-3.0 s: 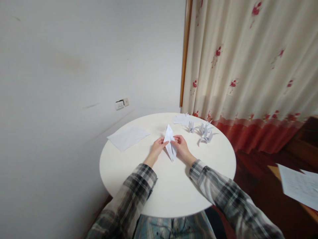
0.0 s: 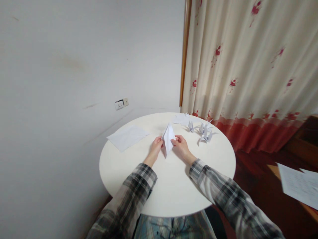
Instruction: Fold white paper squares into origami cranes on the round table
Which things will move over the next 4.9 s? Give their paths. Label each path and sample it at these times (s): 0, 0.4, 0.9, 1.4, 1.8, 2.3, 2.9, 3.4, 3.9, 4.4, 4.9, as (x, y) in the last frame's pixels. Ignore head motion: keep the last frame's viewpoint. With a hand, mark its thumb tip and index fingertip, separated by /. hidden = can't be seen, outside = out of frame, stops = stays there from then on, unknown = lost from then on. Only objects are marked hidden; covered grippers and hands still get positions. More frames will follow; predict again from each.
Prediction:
creased white origami paper: (168, 139) (168, 140) (169, 140) (169, 141) (171, 146) (169, 147) (166, 150) (168, 148) (167, 144) (170, 145) (168, 140)
left hand: (164, 141)/(165, 139) (164, 140)/(163, 138) (168, 143)/(168, 138) (169, 144)/(169, 138) (172, 146)/(172, 139) (169, 144)/(170, 139) (169, 141)/(170, 140) (164, 139)/(165, 138) (163, 138)/(164, 139) (165, 139)/(165, 137) (159, 138)/(158, 139)
right hand: (172, 140)/(173, 138) (173, 141)/(174, 140) (173, 140)/(174, 140) (175, 138)/(173, 138) (173, 143)/(172, 141) (173, 145)/(173, 141) (172, 146)/(172, 142) (174, 144)/(174, 142) (176, 142)/(177, 142) (177, 142)/(179, 142) (179, 138)/(180, 138)

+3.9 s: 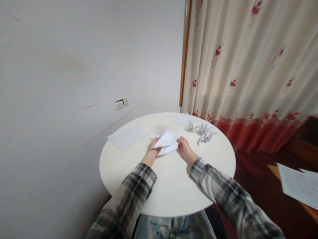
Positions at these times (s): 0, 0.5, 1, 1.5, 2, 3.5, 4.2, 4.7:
creased white origami paper: (167, 143) (170, 145) (168, 139) (168, 135) (168, 134) (167, 136) (167, 138) (167, 140)
left hand: (163, 137)/(163, 138) (165, 138)/(165, 137) (159, 137)/(158, 138) (156, 137)/(155, 137) (155, 138)/(154, 137) (159, 136)/(160, 133) (170, 143)/(171, 143) (170, 147)/(171, 142)
right hand: (176, 141)/(177, 141) (177, 141)/(179, 141) (179, 138)/(180, 137) (181, 136)/(182, 136) (182, 137)/(183, 136) (181, 137)/(183, 140) stops

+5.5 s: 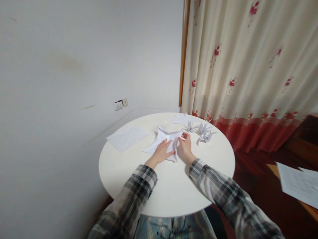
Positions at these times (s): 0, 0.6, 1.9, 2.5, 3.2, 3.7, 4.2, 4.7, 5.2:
left hand: (174, 152)/(171, 141) (175, 154)/(170, 143) (166, 146)/(166, 143) (165, 146)/(165, 143) (165, 146)/(167, 143) (167, 148)/(166, 142) (166, 146)/(162, 141) (164, 145)/(162, 142) (163, 144)/(161, 144)
right hand: (180, 138)/(183, 134) (173, 141)/(173, 134) (173, 145)/(172, 141) (173, 148)/(170, 144) (175, 146)/(171, 145) (169, 149)/(166, 144) (168, 148)/(171, 141) (171, 147)/(175, 139) (177, 144)/(173, 140)

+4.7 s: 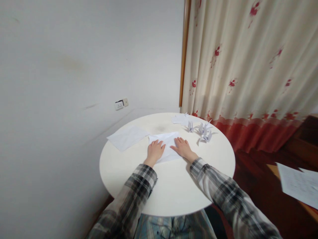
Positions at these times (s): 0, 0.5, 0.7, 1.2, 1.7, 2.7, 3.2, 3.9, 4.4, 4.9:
creased white origami paper: (166, 146) (169, 147) (170, 148) (170, 149) (169, 150) (171, 153) (171, 153) (171, 149) (169, 144) (168, 142)
left hand: (164, 145)/(163, 142) (163, 143)/(161, 144) (164, 143)/(161, 146) (167, 147)/(168, 143) (167, 147)/(163, 141) (158, 144)/(156, 142) (158, 145)/(156, 143) (157, 144)/(156, 142) (155, 143)/(152, 134) (167, 147)/(166, 142)
right hand: (171, 146)/(175, 139) (177, 144)/(173, 140) (176, 144)/(173, 142) (169, 147)/(168, 143) (174, 145)/(176, 139) unknown

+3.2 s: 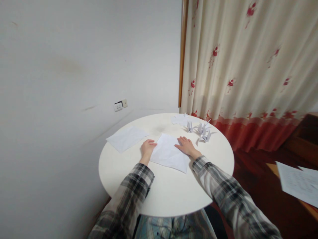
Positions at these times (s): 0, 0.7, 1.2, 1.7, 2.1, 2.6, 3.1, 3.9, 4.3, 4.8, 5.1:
creased white origami paper: (169, 152) (170, 148) (167, 142) (166, 140) (168, 142) (167, 142) (167, 143) stops
left hand: (156, 145)/(155, 142) (156, 143)/(155, 142) (153, 143)/(151, 133) (166, 147)/(165, 141) (162, 145)/(158, 140) (163, 145)/(156, 140) stops
right hand: (175, 145)/(177, 139) (176, 144)/(179, 136) (169, 148)/(169, 142) (169, 146)/(168, 143) (169, 147)/(169, 143) (169, 148)/(171, 142) unknown

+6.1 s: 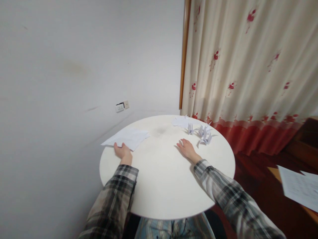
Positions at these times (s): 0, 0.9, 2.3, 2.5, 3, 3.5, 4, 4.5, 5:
creased white origami paper: (125, 139) (117, 135) stops
white paper crane: (206, 140) (204, 136) (167, 138) (166, 141) (166, 139) (166, 137) (166, 140) (165, 147) (165, 149)
left hand: (123, 143)/(115, 142) (147, 146)/(150, 142) (165, 139)/(166, 137) (166, 142)/(165, 136) (167, 142)/(167, 138) (167, 141)/(166, 141) (166, 139)/(165, 142) (157, 136)/(159, 136) (156, 135)/(158, 140)
right hand: (178, 144)/(180, 140) (204, 136)/(205, 129) (167, 140)/(173, 128) (166, 141)/(172, 129) (167, 141)/(170, 132) (167, 139)/(170, 131) (166, 140)/(167, 143) (164, 147)/(164, 148) (164, 150)/(162, 150)

